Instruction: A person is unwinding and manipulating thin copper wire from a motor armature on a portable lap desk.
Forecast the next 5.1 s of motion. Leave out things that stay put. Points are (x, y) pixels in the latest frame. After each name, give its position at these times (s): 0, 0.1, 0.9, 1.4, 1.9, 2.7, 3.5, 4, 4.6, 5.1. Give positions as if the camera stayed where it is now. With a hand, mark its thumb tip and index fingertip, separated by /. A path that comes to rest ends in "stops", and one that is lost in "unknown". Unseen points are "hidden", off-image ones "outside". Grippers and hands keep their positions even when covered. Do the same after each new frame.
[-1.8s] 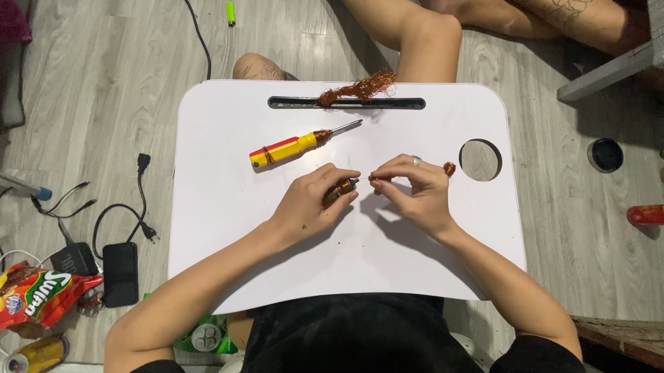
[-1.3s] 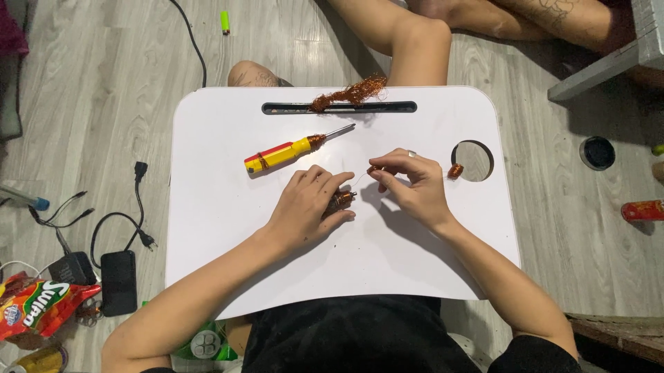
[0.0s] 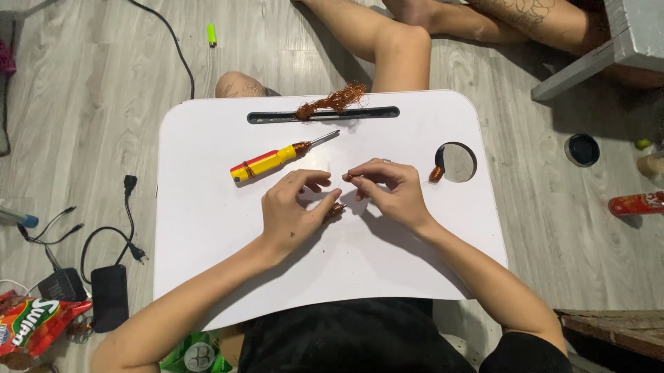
thin looped copper wire strand: (348, 177) (347, 179) (341, 188) (343, 184) (342, 190) (342, 193) (339, 197) (340, 194) stops
left hand: (339, 190)/(329, 176) (341, 195)/(337, 189) (334, 192)/(337, 192) (336, 192)/(337, 189) (336, 196)/(338, 193) (337, 193)/(336, 189) (337, 192)/(329, 192) (334, 195)/(335, 194) (333, 189)/(335, 188) (337, 190)/(339, 189)
right hand: (353, 181)/(349, 173) (353, 182)/(348, 175) (347, 190)/(346, 182) (351, 187)/(348, 177) (347, 194)/(345, 182) (351, 193)/(342, 176) (348, 198)/(338, 178) (350, 195)/(343, 173) (354, 188)/(349, 177) (363, 173)/(360, 173)

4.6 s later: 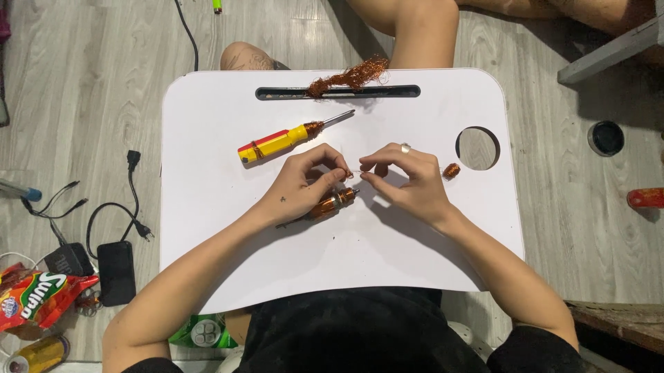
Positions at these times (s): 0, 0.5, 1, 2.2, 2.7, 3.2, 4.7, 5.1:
small wound copper wire bundle: (451, 171) (451, 171) hidden hidden (448, 158) (445, 144) stops
thin looped copper wire strand: (351, 174) (353, 176) (356, 171) (361, 161) (352, 164) (351, 164) (353, 167) (359, 173)
left hand: (343, 173)/(345, 172) (348, 175)/(350, 173) (355, 180)/(359, 169) (349, 170)/(360, 151) (352, 174)/(353, 145) (351, 172)/(356, 155) (349, 174)/(353, 164) (352, 180)/(357, 174)
right hand: (366, 172)/(361, 161) (376, 157)/(373, 157) (374, 157)/(375, 163) (386, 145)/(383, 150) (382, 156)/(378, 159) (369, 167)/(368, 169) (362, 176)/(365, 159) (366, 170)/(364, 168)

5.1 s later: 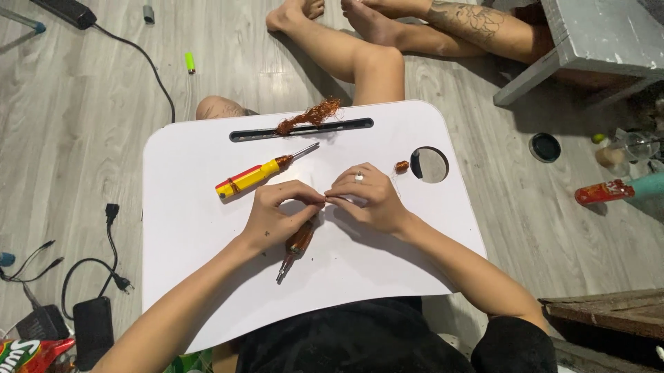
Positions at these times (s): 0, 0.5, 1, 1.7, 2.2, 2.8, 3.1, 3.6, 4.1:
left hand: (319, 207)/(323, 201) (318, 208)/(324, 205) (321, 204)/(323, 200) (322, 205)/(323, 202) (310, 190)/(314, 192) (300, 182)/(304, 184) (323, 209)/(320, 183) (320, 211)/(324, 190) (319, 207)/(319, 194)
right hand: (330, 196)/(328, 194) (330, 200)/(329, 199) (333, 199)/(331, 199) (335, 196)/(332, 201) (330, 199)/(325, 203) (336, 196)/(327, 183) (339, 195)/(336, 195) (338, 199)/(339, 202) (332, 205)/(329, 205)

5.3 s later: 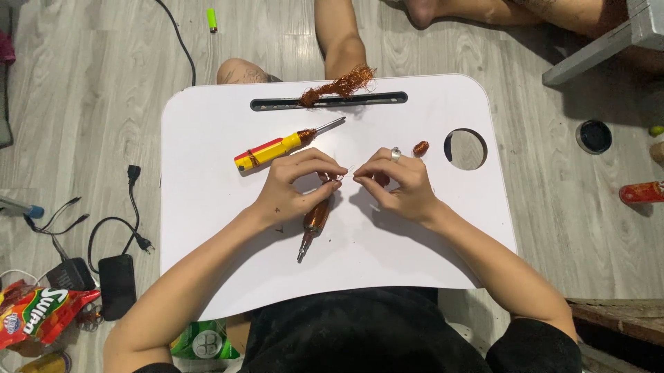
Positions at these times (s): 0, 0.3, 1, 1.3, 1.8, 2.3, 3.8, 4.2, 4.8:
right hand: (359, 175)/(358, 174) (358, 176)/(357, 176) (351, 178)/(350, 163) (358, 172)/(354, 171) (362, 163)/(354, 163) (346, 181)/(350, 176) (351, 170)/(349, 172) (355, 163)/(353, 166) (342, 191)/(356, 172)

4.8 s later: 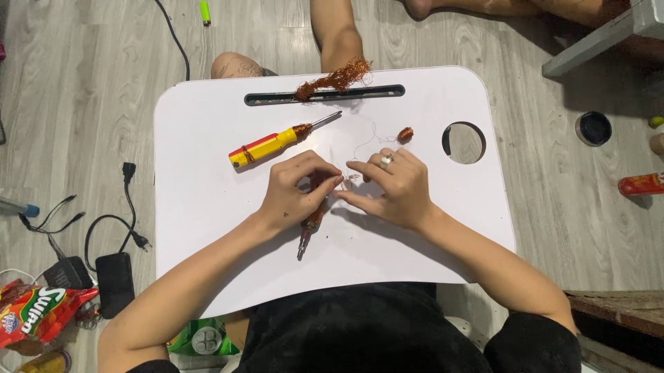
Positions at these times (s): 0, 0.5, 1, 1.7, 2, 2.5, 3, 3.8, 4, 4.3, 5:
small wound copper wire bundle: (405, 135) (405, 135) (405, 135) (365, 140) (356, 140) (356, 140) (356, 140) (356, 140) (356, 140) (353, 135) (362, 121)
thin looped copper wire strand: (348, 179) (342, 173) (340, 172) (339, 172) (343, 171) (342, 173) (339, 173) (345, 171) (344, 171) (344, 171) (344, 157)
left hand: (338, 176)/(338, 173) (337, 177)/(337, 175) (333, 171)/(335, 171) (323, 162)/(325, 163) (328, 169)/(329, 166) (339, 178)/(338, 166) (340, 180)/(341, 164) (338, 180)/(341, 166) (333, 174)/(337, 169) (342, 186)/(339, 159) (324, 167)/(322, 167)
right hand: (338, 187)/(351, 168) (354, 177)/(348, 173) (352, 172)/(348, 175) (350, 171)/(350, 176) (356, 174)/(355, 173) (351, 176)/(350, 172) (349, 172)/(347, 170) (363, 160)/(360, 160) (364, 158)/(362, 157) (383, 140)/(374, 154) (408, 126)/(399, 129)

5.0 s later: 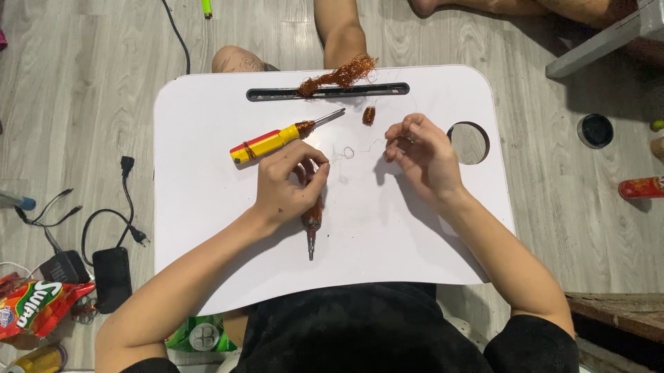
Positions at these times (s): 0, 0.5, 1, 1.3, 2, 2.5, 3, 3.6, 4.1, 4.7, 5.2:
small wound copper wire bundle: (368, 116) (387, 111) (398, 105) stops
thin looped copper wire strand: (349, 152) (329, 135) (340, 146) (353, 162) (350, 169) (346, 176) (345, 173) (351, 160) (352, 161) (354, 153) (356, 155)
left hand: (328, 162)/(326, 162) (307, 142)/(310, 144) (326, 155)/(322, 156) (337, 169)/(336, 167) (340, 171)/(344, 156) (348, 183)/(346, 169) (341, 176)/(344, 163) (334, 167)/(336, 163) (335, 166)/(334, 163) (329, 161)/(329, 165) (337, 169)/(332, 165)
right hand: (414, 122)/(405, 125) (456, 103)/(453, 102) (391, 144)/(387, 144) (371, 160)/(368, 152) (366, 155)/(365, 160) (356, 168)/(360, 172) (360, 170)/(355, 175) (380, 150)/(376, 158) (383, 152)/(378, 159) (398, 143)/(390, 148) (400, 150)/(383, 142)

